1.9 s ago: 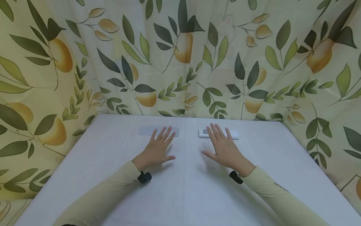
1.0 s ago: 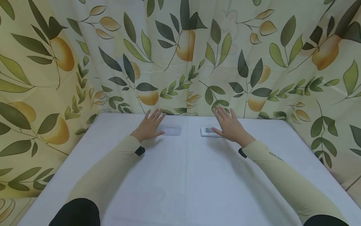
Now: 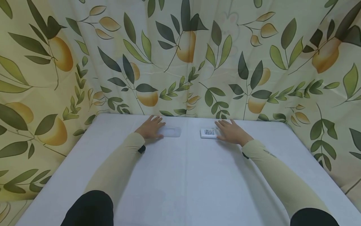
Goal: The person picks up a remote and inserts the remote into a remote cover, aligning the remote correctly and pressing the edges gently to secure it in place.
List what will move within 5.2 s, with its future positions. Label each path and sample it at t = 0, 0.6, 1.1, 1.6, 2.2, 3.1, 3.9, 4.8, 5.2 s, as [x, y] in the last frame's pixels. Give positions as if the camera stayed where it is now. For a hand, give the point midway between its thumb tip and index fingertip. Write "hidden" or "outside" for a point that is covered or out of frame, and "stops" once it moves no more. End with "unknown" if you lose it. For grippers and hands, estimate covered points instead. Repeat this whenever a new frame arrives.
white remote control: [220, 134] [220, 134] [220, 134] [221, 133] [221, 130] [213, 129] [203, 142] [201, 146] [201, 148]
translucent remote cover: [161, 132] [161, 132] [161, 132] [162, 131] [163, 129] [176, 134] [177, 143] [175, 148] [175, 147]
left hand: [171, 129] [170, 131] [170, 131] [170, 130] [171, 127] [183, 133] [183, 144] stops
right hand: [222, 130] [227, 134] [228, 136] [228, 133] [230, 130] [223, 131] [212, 142] [209, 145] [210, 148]

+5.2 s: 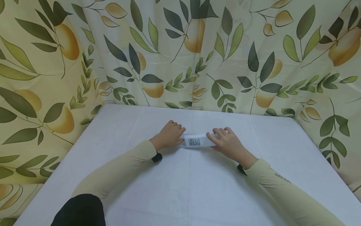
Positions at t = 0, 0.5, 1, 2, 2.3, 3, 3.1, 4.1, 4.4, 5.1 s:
white remote control: [206, 141] [207, 142] [207, 142] [202, 137] [203, 131] [206, 128] [206, 129] [206, 132] [206, 127] [207, 126]
translucent remote cover: [180, 139] [180, 138] [179, 137] [174, 132] [175, 126] [179, 126] [179, 125] [180, 127] [179, 121] [178, 119]
left hand: [190, 135] [191, 133] [193, 132] [191, 132] [191, 128] [196, 125] [196, 124] [195, 119] [196, 120] [198, 121]
right hand: [215, 141] [215, 143] [215, 143] [211, 139] [213, 133] [217, 130] [218, 130] [215, 133] [218, 130] [218, 128]

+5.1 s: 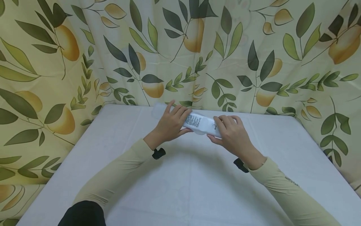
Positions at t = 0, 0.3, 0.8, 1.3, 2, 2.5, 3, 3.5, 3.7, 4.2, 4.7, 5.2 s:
white remote control: [208, 125] [207, 124] [207, 123] [208, 118] [208, 109] [207, 108] [206, 106] [207, 111] [206, 119] [203, 126] [203, 129] [199, 127]
translucent remote cover: [178, 119] [177, 118] [177, 117] [179, 110] [180, 90] [185, 83] [184, 82] [181, 93] [178, 104] [174, 116] [175, 122] [175, 117]
left hand: [198, 120] [196, 119] [198, 119] [195, 112] [195, 109] [197, 105] [198, 105] [194, 111] [194, 108] [194, 109] [199, 117] [201, 115]
right hand: [218, 127] [221, 127] [225, 126] [225, 122] [223, 115] [218, 115] [216, 113] [219, 116] [218, 121] [215, 126] [213, 129] [210, 128]

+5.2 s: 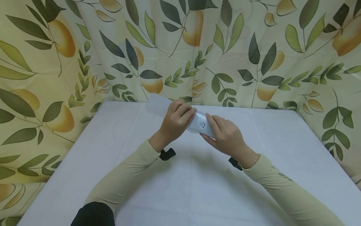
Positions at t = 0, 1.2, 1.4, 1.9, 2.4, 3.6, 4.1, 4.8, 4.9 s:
white remote control: [199, 123] [203, 105] [204, 104] [203, 105] [203, 102] [198, 121] [197, 122] stops
translucent remote cover: [175, 113] [181, 87] [182, 85] [179, 87] [179, 84] [176, 119] [176, 121] stops
right hand: [210, 124] [216, 111] [217, 110] [215, 111] [217, 109] [215, 120] [214, 123] [218, 123] [217, 123]

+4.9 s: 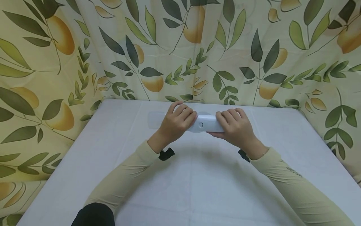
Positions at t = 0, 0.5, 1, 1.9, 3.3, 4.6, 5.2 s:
white remote control: [198, 123] [197, 122] [197, 125] [201, 111] [198, 98] stops
translucent remote cover: [178, 121] [178, 120] [179, 123] [184, 107] [185, 90] stops
right hand: [219, 122] [212, 121] [208, 125] [217, 115] [214, 105] [216, 111] [217, 110]

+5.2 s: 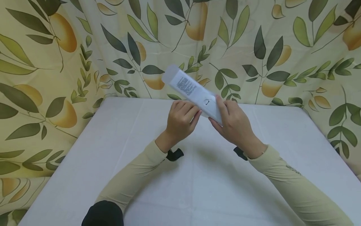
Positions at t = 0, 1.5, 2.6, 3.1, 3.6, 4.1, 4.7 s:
white remote control: [201, 98] [192, 116] [193, 121] [194, 118] [194, 116] [193, 117] [190, 119]
translucent remote cover: [188, 89] [182, 115] [184, 120] [186, 117] [185, 114] [186, 115] [183, 118]
left hand: [207, 110] [199, 105] [207, 113] [204, 110] [203, 108] [205, 109] [208, 112]
right hand: [220, 108] [216, 117] [216, 124] [218, 119] [220, 116] [218, 121] [214, 123]

